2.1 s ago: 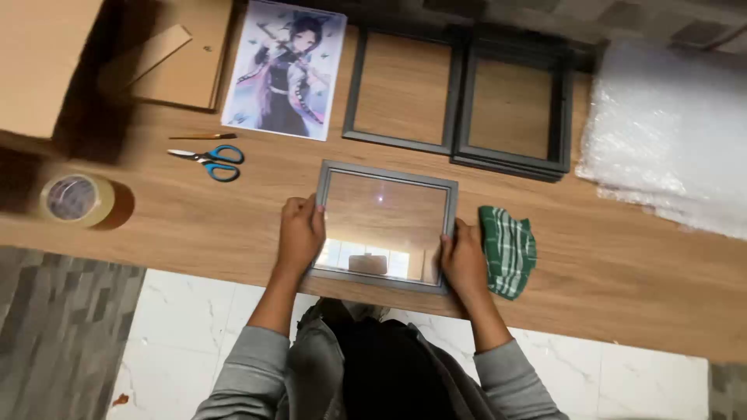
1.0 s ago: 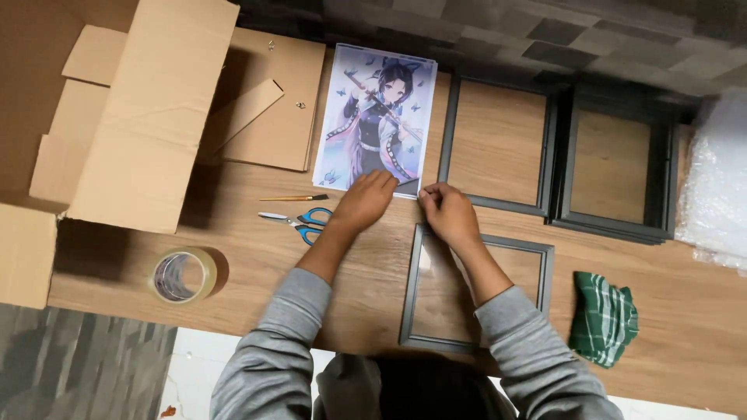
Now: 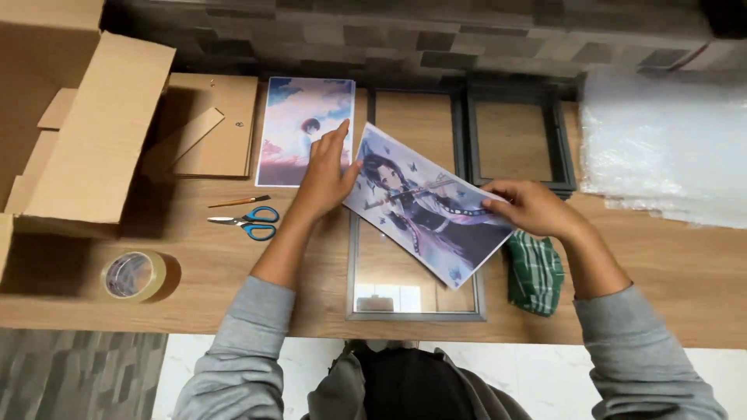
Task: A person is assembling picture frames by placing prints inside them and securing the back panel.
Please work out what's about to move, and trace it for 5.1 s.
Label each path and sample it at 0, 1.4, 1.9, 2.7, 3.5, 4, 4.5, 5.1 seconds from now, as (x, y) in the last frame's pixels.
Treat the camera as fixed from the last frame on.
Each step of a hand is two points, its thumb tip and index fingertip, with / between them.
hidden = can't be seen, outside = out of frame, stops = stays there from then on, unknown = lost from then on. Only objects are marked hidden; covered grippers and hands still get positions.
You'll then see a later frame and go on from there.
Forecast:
anime swordswoman print with white back: (425, 204) (429, 266) stops
left hand: (355, 166)/(346, 124) (360, 301)/(365, 290) (365, 301)/(364, 269) (367, 289)/(365, 256) (375, 243)/(370, 244) (373, 237)/(378, 217) (374, 236)/(379, 219) (375, 237)/(381, 227)
right hand: (484, 204)/(473, 200) (474, 320)/(460, 306) (474, 317)/(463, 308) (393, 276)/(390, 245) (415, 227)/(410, 217) (415, 226)/(411, 219) (414, 224)/(411, 220) (420, 235)/(412, 228)

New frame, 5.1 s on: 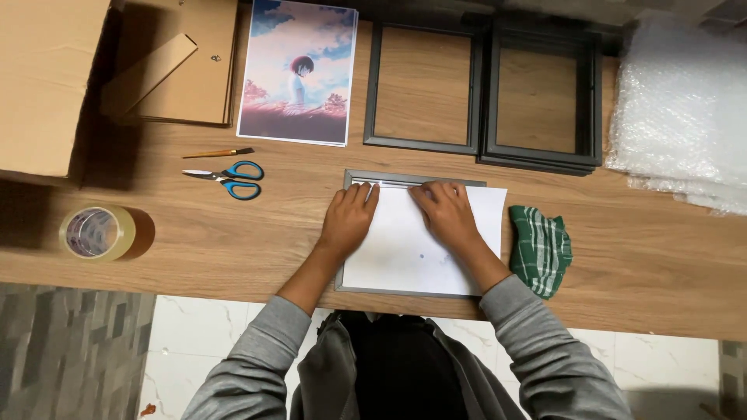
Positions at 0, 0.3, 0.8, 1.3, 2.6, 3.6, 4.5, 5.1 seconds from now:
anime swordswoman print with white back: (425, 239) (424, 239) (422, 243) (423, 241) (420, 227) (423, 232) (426, 233) (433, 224)
craft knife with golden handle: (219, 153) (219, 153) (219, 153) (219, 153) (219, 153) (264, 130) (489, 221) (520, 223)
left hand: (369, 201)/(377, 190) (370, 200)/(377, 187) (371, 239)/(364, 206) (377, 239)/(364, 197) (378, 229)/(356, 186) (369, 235)/(367, 201) (449, 236)/(444, 203) (477, 245)/(480, 197)
right hand: (420, 202)/(412, 193) (425, 188)/(421, 186) (421, 201)/(408, 187) (416, 205)/(406, 194) (313, 180)/(308, 166) (261, 138)/(257, 123) (477, 234)/(476, 225) (489, 236)/(529, 211)

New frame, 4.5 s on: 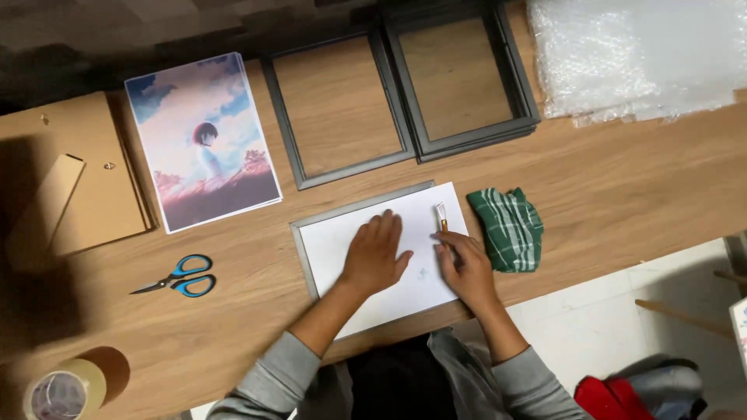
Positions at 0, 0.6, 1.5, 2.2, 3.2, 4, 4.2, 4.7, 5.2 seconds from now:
anime swordswoman print with white back: (390, 259) (393, 250) (385, 244) (392, 248) (394, 250) stops
craft knife with golden handle: (445, 230) (475, 221) (448, 237) (472, 232) (482, 259) (487, 272) (486, 278) (470, 271) (485, 230)
left hand: (413, 255)/(397, 221) (444, 251)/(429, 202) (443, 247)/(433, 191) (444, 253)/(430, 191) (451, 273)/(433, 206) (457, 288)/(436, 210) (455, 288)/(435, 209) (454, 287)/(434, 209) (461, 286)/(431, 209)
right hand: (438, 245)/(433, 237) (451, 242)/(480, 204) (424, 282)/(445, 231) (456, 261)/(469, 229) (457, 277)/(481, 254) (464, 287)/(485, 266) (461, 289)/(485, 270) (449, 295)/(465, 262) (478, 255)/(482, 223)

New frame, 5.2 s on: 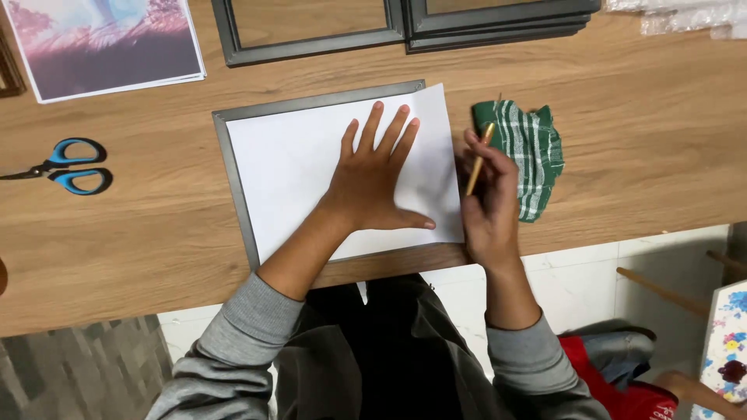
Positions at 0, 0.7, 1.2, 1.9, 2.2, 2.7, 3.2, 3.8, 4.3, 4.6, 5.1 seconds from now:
craft knife with golden handle: (480, 159) (434, 141) (418, 127) (434, 135) (441, 140) (432, 129) (426, 116) (407, 114) (400, 122) stops
left hand: (433, 231)/(414, 122) (413, 193)/(408, 117) (405, 195)/(407, 116) (408, 197)/(402, 115) (411, 197)/(400, 112) (405, 196)/(399, 111) (403, 192)/(398, 111) (392, 186)/(395, 118) (390, 182)/(399, 119) (389, 181)/(400, 117) (383, 184)/(396, 115)
right hand: (463, 194)/(479, 149) (447, 159)/(438, 129) (423, 140)/(417, 114) (422, 136)/(433, 119) (420, 128)/(423, 121) (421, 117)/(423, 110) (416, 104)/(416, 102) (399, 110)/(399, 106) (398, 116)/(393, 110) (398, 112)/(393, 109) (394, 120)/(392, 111)

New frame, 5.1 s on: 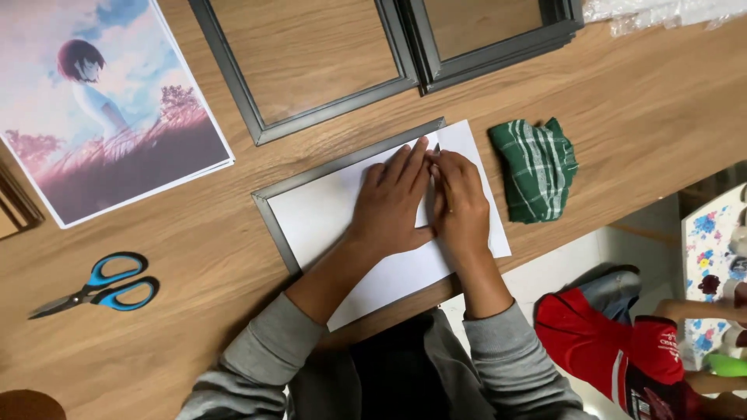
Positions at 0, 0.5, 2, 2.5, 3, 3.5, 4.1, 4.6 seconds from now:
craft knife with golden handle: (442, 174) (434, 179) (433, 206) (429, 194) (423, 196) (424, 200) (425, 203) (430, 212)
left hand: (424, 221)/(428, 158) (414, 237)/(422, 167) (406, 244)/(416, 177) (411, 249)/(412, 173) (408, 254)/(407, 178) (405, 254)/(406, 181) (406, 252)/(409, 181) (410, 250)/(413, 181)
right hand: (436, 168)/(432, 159) (430, 173)/(430, 164) (442, 224)/(427, 185) (428, 208)/(440, 182) (425, 205)/(436, 181) (427, 205)/(434, 185) (429, 209)/(437, 189) (435, 216)/(445, 195)

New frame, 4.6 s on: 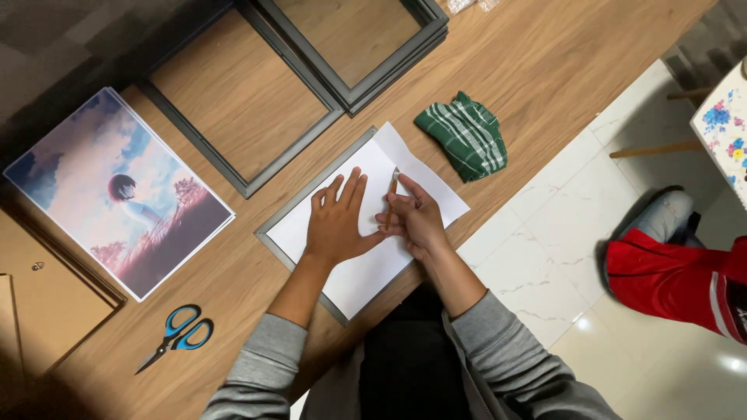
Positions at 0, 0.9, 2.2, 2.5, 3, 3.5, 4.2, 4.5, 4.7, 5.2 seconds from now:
craft knife with golden handle: (391, 196) (400, 201) (409, 209) (409, 209) (412, 215) (418, 221) (424, 226) (427, 227) (432, 231) (436, 235)
left hand: (386, 231)/(366, 178) (388, 231)/(378, 178) (389, 231)/(388, 204) (388, 232)/(401, 190) (388, 236)/(410, 181) (391, 235)/(415, 184) (393, 232)/(425, 193) (394, 235)/(425, 194) (393, 234)/(426, 195) (394, 234)/(432, 201)
right hand: (392, 197)/(401, 180) (403, 201)/(409, 185) (410, 210)/(415, 191) (410, 209)/(414, 190) (413, 215)/(417, 196) (420, 221)/(423, 201) (427, 226)/(431, 206) (429, 228)/(433, 209) (435, 232)/(438, 213) (438, 234)/(443, 217)

